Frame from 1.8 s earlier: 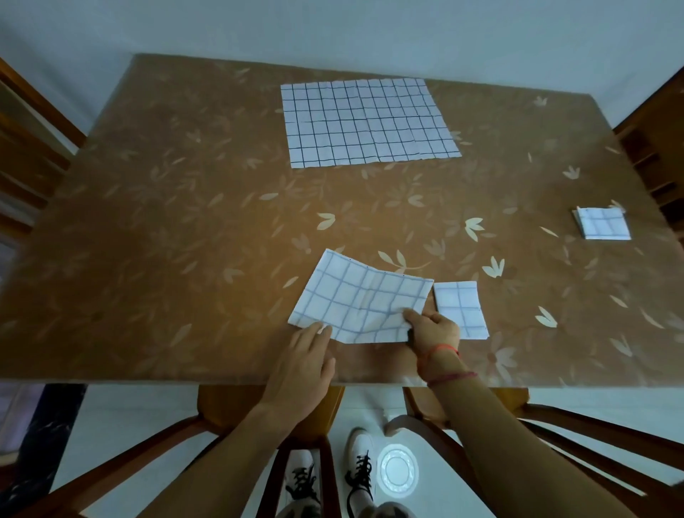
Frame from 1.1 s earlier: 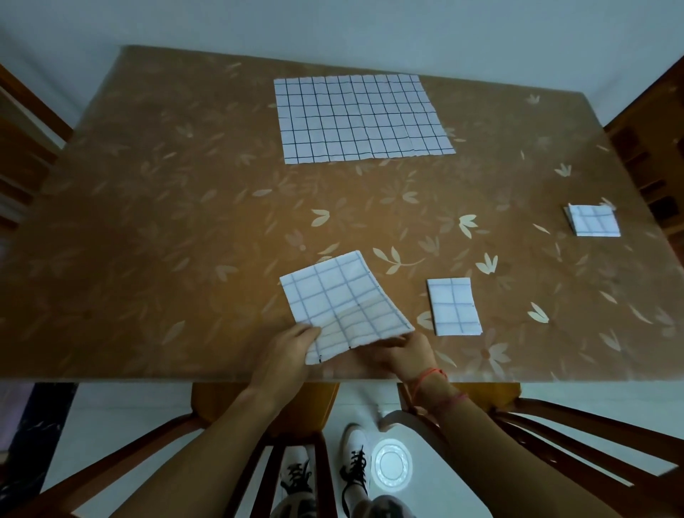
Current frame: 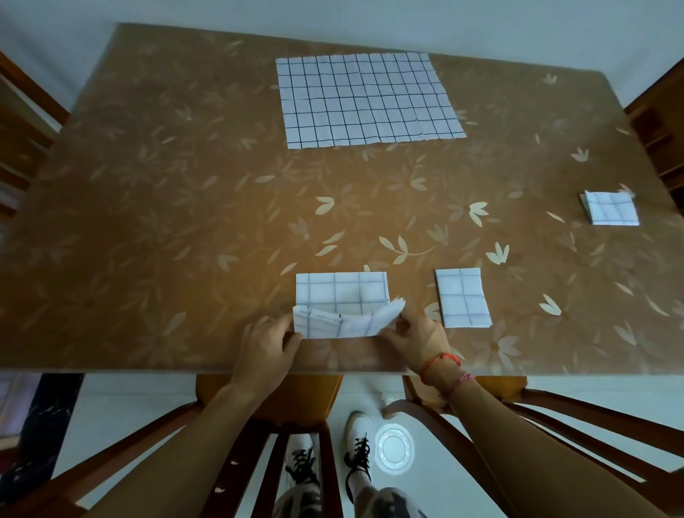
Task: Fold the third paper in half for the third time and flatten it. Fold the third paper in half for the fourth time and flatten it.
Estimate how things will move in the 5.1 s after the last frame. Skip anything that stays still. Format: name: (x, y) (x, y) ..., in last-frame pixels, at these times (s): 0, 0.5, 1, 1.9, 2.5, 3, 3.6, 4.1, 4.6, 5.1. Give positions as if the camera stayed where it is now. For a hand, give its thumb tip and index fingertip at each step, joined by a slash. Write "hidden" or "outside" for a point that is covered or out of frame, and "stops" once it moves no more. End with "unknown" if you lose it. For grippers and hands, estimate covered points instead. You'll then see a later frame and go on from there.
white grid-patterned paper: (344, 308) (344, 303) (340, 302) (341, 303) (345, 302) (344, 303) (347, 294) (338, 317) (333, 321) (329, 308)
left hand: (300, 329)/(301, 323) (297, 323)/(289, 304) (301, 312)/(298, 286) (307, 310)/(299, 283) (309, 313)/(301, 280) (309, 312)/(303, 279) (319, 326)/(319, 297) (323, 346)/(322, 331) (306, 348)/(309, 340) (298, 326)/(298, 321)
right hand: (410, 377)/(408, 378) (383, 320)/(392, 298) (335, 311)/(340, 276) (361, 314)/(374, 285) (379, 298)/(374, 277) (365, 284)/(366, 267) (380, 282)/(377, 271) (368, 338)/(364, 316) (367, 353)/(363, 337) (362, 319)/(366, 320)

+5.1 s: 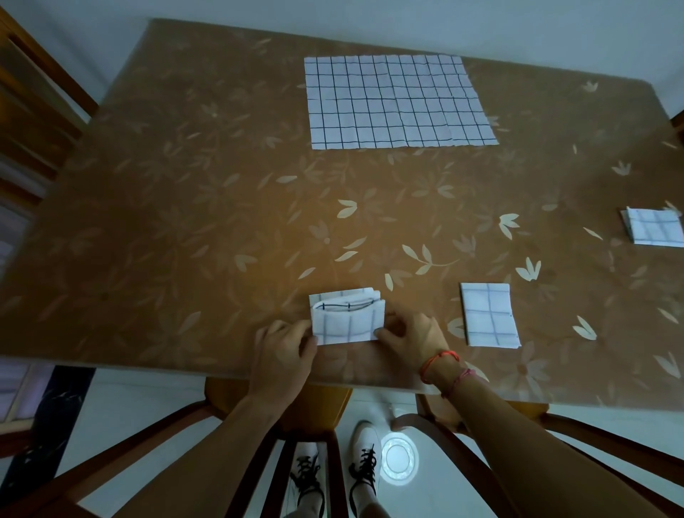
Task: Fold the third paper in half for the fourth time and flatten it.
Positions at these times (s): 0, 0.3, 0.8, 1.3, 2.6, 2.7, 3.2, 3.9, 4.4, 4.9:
white grid-patterned paper: (347, 317) (344, 315) (341, 311) (339, 314) (339, 314) (337, 311) (295, 303) (179, 298) (162, 285) (167, 278)
left hand: (314, 335)/(315, 329) (312, 330)/(308, 312) (311, 330)/(314, 300) (310, 339)/(312, 302) (311, 303)/(323, 273) (311, 302)/(312, 271) (267, 302)/(265, 291) (141, 287)/(141, 279) (136, 279)/(134, 273) (141, 269)/(141, 264)
right hand: (381, 331)/(386, 332) (374, 321)/(379, 300) (334, 325)/(329, 295) (332, 327)/(339, 297) (405, 357)/(393, 339) (382, 338)/(385, 332) (319, 294)/(324, 306) (208, 292)/(215, 297) (187, 283)/(191, 281) (189, 277)/(191, 273)

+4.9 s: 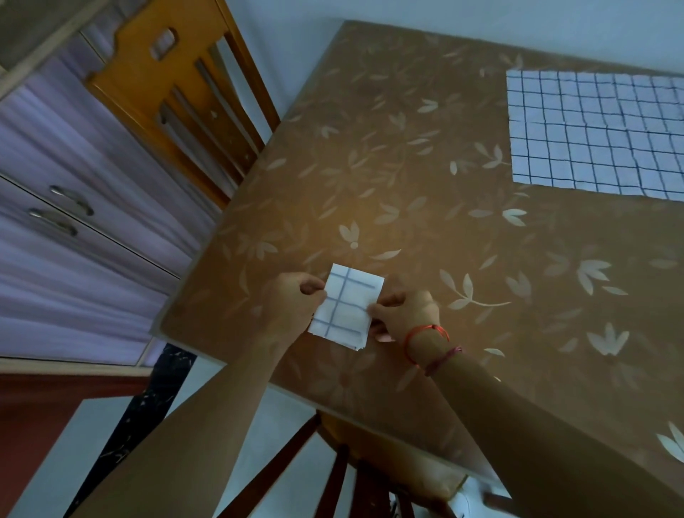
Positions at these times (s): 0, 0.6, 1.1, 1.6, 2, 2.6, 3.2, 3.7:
left hand: (323, 291)/(323, 284) (321, 278)/(327, 265) (328, 298)/(337, 271) (294, 341)/(314, 312) (292, 298)/(307, 286) (315, 282)/(323, 282) (313, 285)/(325, 283) (319, 284)/(332, 280)
right hand: (370, 311)/(373, 308) (364, 291)/(370, 278) (341, 318)/(363, 284) (355, 322)/(377, 286) (355, 306)/(369, 270) (383, 282)/(370, 310) (381, 285)/(362, 304) (398, 295)/(381, 308)

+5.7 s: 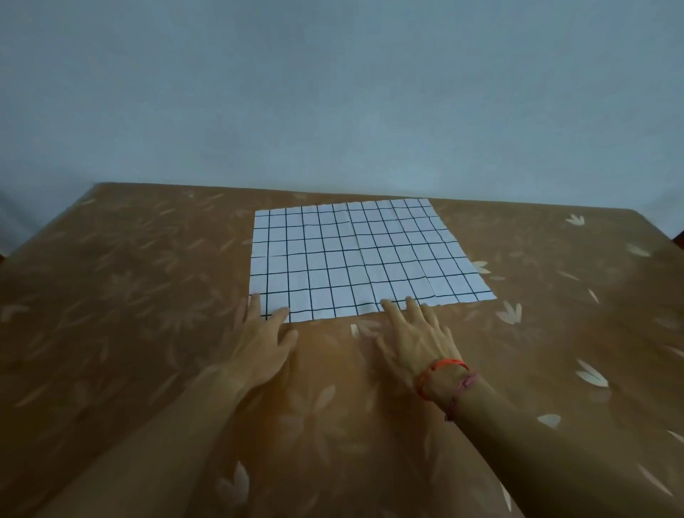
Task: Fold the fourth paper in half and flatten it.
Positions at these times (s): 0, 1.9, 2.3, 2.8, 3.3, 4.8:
white grid-patterned paper: (358, 256) (347, 378) (292, 487) outside outside outside
left hand: (294, 325)/(286, 302) (126, 509)/(119, 510) outside unknown
right hand: (393, 341)/(399, 318) outside outside outside outside outside

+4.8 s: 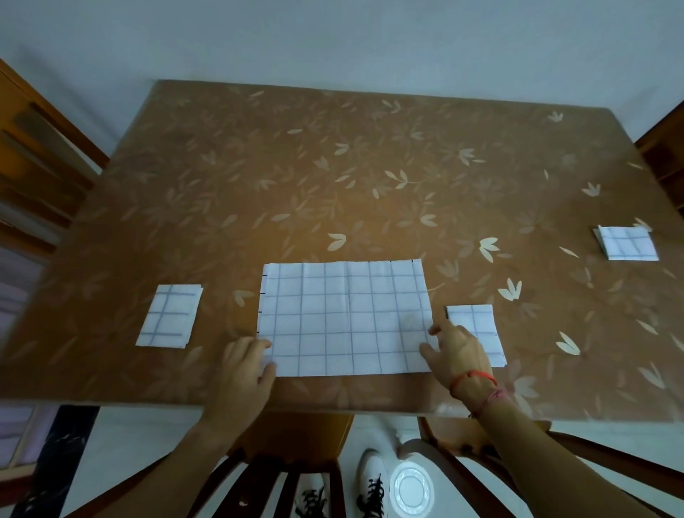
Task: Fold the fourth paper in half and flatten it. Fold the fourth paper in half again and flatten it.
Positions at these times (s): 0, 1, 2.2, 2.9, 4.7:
white grid-patterned paper: (345, 317) (340, 321) (341, 320) (342, 319) (354, 355)
left hand: (274, 364)/(271, 348) (296, 418)/(283, 378) (308, 379)/(304, 348) (304, 386)/(300, 352) (297, 387)/(304, 375)
right hand: (422, 344)/(430, 331) (353, 422)/(369, 375) (412, 314)/(424, 313) (405, 301)/(414, 303) (460, 409)/(458, 385)

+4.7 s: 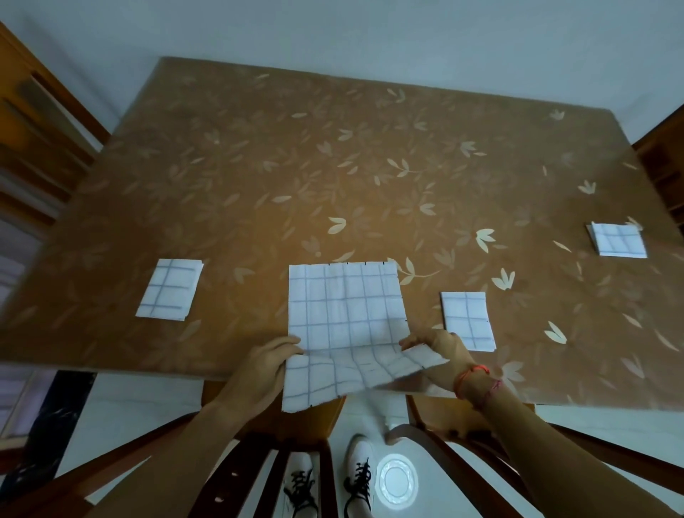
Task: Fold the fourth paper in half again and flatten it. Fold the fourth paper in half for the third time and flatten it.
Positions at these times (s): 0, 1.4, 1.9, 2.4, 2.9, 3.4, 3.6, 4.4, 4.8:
white grid-patterned paper: (351, 333) (347, 301) (348, 301) (348, 301) (348, 303) (348, 302) (348, 303) (360, 299) (360, 303)
left hand: (294, 361)/(301, 350) (336, 364)/(341, 340) (341, 372)/(338, 341) (315, 378)/(305, 346) (309, 376)/(298, 346) (310, 375)/(300, 345) (311, 375)/(301, 344) (312, 361)/(304, 336) (342, 347)/(337, 312)
right hand: (449, 388)/(449, 366) (376, 367)/(375, 336) (343, 380)/(347, 340) (344, 386)/(362, 345) (372, 370)/(395, 329) (391, 307)/(402, 305) (390, 294)/(393, 306) (398, 304)/(403, 306) (380, 334)/(384, 331)

